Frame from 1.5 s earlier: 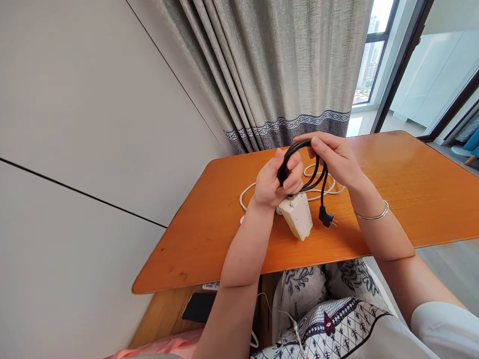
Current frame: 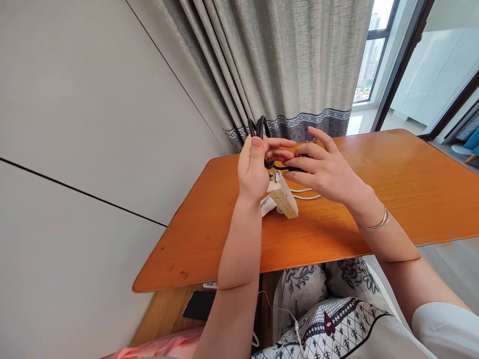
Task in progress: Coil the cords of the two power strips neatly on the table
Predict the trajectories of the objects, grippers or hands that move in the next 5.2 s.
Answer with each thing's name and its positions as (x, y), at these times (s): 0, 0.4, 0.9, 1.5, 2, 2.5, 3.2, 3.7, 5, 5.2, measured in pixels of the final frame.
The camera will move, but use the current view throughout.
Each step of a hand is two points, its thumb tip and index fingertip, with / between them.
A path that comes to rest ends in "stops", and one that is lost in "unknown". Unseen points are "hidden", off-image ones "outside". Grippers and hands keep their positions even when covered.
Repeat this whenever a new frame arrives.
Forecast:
yellowed power strip with black cord: (283, 196) (286, 208) (306, 223) (297, 214) (303, 207) hidden (299, 201) (301, 147) (376, 149) (376, 149)
left hand: (253, 133)/(277, 150) (296, 143)/(290, 164) (276, 136)/(286, 153) (299, 129)/(301, 156) (256, 118)/(274, 154) (233, 111)/(257, 150) (226, 113)/(251, 147) (272, 133)/(295, 142) (277, 142)/(277, 141) (281, 142)/(280, 143)
right hand: (291, 168)/(283, 177) (291, 176)/(279, 163) (311, 129)/(294, 141) (303, 123)/(309, 148) (305, 126)/(298, 156) (299, 138)/(291, 152) (285, 186)/(277, 175) (295, 157)/(289, 147) (370, 145)/(376, 146) (370, 149)/(384, 150)

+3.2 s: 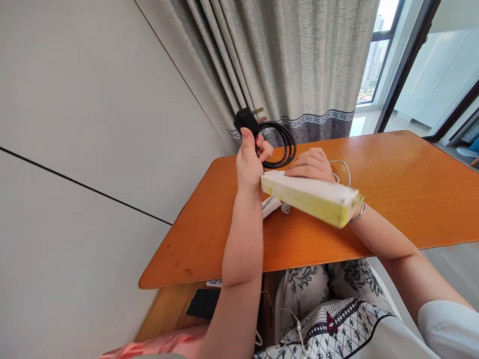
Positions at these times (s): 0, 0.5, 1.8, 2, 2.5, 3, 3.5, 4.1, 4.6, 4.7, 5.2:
yellowed power strip with black cord: (308, 197) (310, 146) (380, 150) stops
white and blue power strip with white cord: (269, 207) (269, 207) (269, 207) (269, 207) (269, 207) (269, 207) (269, 207) (268, 202) (282, 208) hidden (292, 187)
left hand: (235, 113)/(258, 147) (277, 134)/(300, 142) (282, 142)/(282, 141) (286, 143)/(285, 143) (292, 145)/(291, 146) (279, 140)/(277, 142) (290, 165)/(285, 168) (276, 178)/(276, 175) (310, 164)/(304, 176) (305, 159)/(297, 176) (223, 126)/(238, 140)
right hand: (291, 185)/(282, 174) (301, 156)/(294, 147) (373, 147)/(380, 147) (374, 150)/(388, 152) (375, 152)/(396, 155) (334, 141)/(333, 136) (300, 200)/(300, 197) (298, 190)/(299, 188) (301, 158)/(311, 154) (306, 152)/(316, 153) (295, 169)/(295, 167)

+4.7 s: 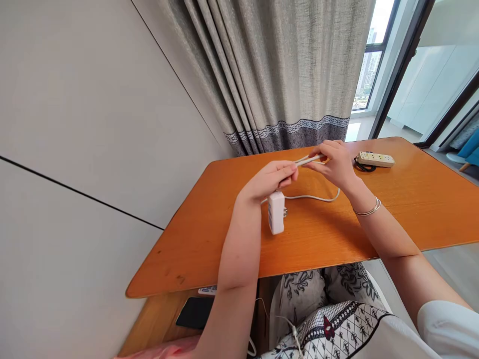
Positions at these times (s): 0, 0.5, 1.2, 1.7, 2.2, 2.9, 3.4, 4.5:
white and blue power strip with white cord: (276, 212) (289, 193) (273, 191) (300, 202) hidden hidden (296, 230) (267, 193)
left hand: (302, 164)/(294, 181) (221, 131)/(236, 145) (252, 137)/(264, 150) (304, 158)/(301, 172) (295, 147)/(295, 177) (307, 155)/(300, 173) (259, 134)/(269, 157) (222, 137)/(245, 151)
right hand: (303, 157)/(312, 158) (292, 174)/(292, 171) (300, 173)/(299, 176) (299, 176)/(297, 174) (315, 153)/(302, 154) (318, 149)/(306, 152) (314, 147)/(294, 146) (299, 172)/(294, 170)

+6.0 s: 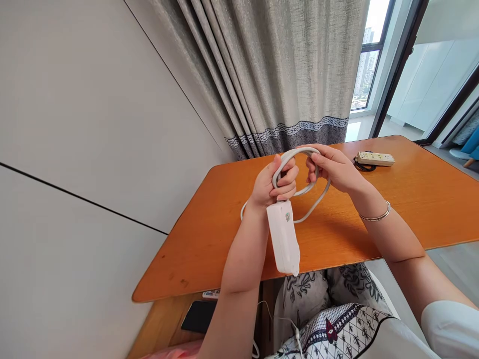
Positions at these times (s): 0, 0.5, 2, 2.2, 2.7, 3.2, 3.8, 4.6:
white and blue power strip with white cord: (284, 237) (291, 235) (294, 225) (295, 218) (273, 196) (276, 197) (280, 208) (283, 234)
left hand: (275, 145)/(281, 169) (287, 145)/(288, 169) (255, 147)/(281, 168) (247, 147)/(276, 160) (175, 143)/(222, 150) (209, 139)/(243, 151) (288, 154)/(289, 157) (270, 143)/(280, 169)
right hand: (307, 153)/(297, 153) (313, 136)/(312, 160) (293, 164)/(295, 182) (283, 187)/(280, 186) (292, 190)/(286, 189) (303, 159)/(296, 156) (295, 184)/(289, 184) (309, 139)/(300, 149)

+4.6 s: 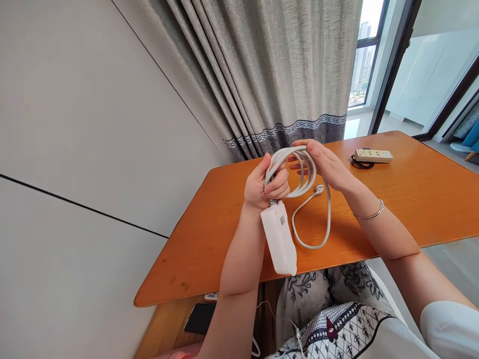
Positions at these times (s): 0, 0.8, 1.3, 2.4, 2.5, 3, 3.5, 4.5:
white and blue power strip with white cord: (279, 237) (282, 234) (293, 230) (273, 199) (282, 206) (285, 238) (285, 241) (281, 213)
left hand: (264, 145)/(274, 171) (285, 146)/(283, 174) (254, 145)/(276, 163) (257, 151)/(251, 125) (265, 155)/(265, 128) (296, 167)/(306, 192) (301, 183)/(302, 191) (225, 153)/(249, 133)
right hand: (302, 140)/(295, 150) (305, 134)/(307, 159) (302, 154)/(290, 160) (287, 203)/(286, 201) (288, 203)/(288, 202) (295, 186)/(293, 173) (306, 176)/(297, 166) (280, 200)/(272, 188)

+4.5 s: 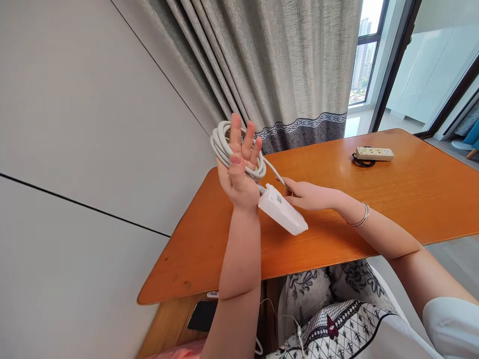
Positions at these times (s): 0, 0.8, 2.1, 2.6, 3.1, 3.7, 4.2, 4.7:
white and blue power strip with white cord: (282, 210) (297, 224) (287, 212) (311, 158) (303, 159) (317, 140) (312, 141) (304, 152)
left hand: (226, 150)/(250, 130) (298, 164)/(316, 167) (228, 132)/(240, 154) (275, 149)/(276, 169) (279, 153)/(288, 154) (305, 163)/(296, 144) (293, 164)/(286, 139) (287, 153)/(277, 140)
right hand: (281, 198)/(273, 187) (295, 178)/(295, 170) (282, 205)/(267, 203) (320, 150)/(297, 136) (304, 153)/(297, 156) (321, 129)/(314, 133) (315, 133)/(310, 138) (304, 145)/(304, 147)

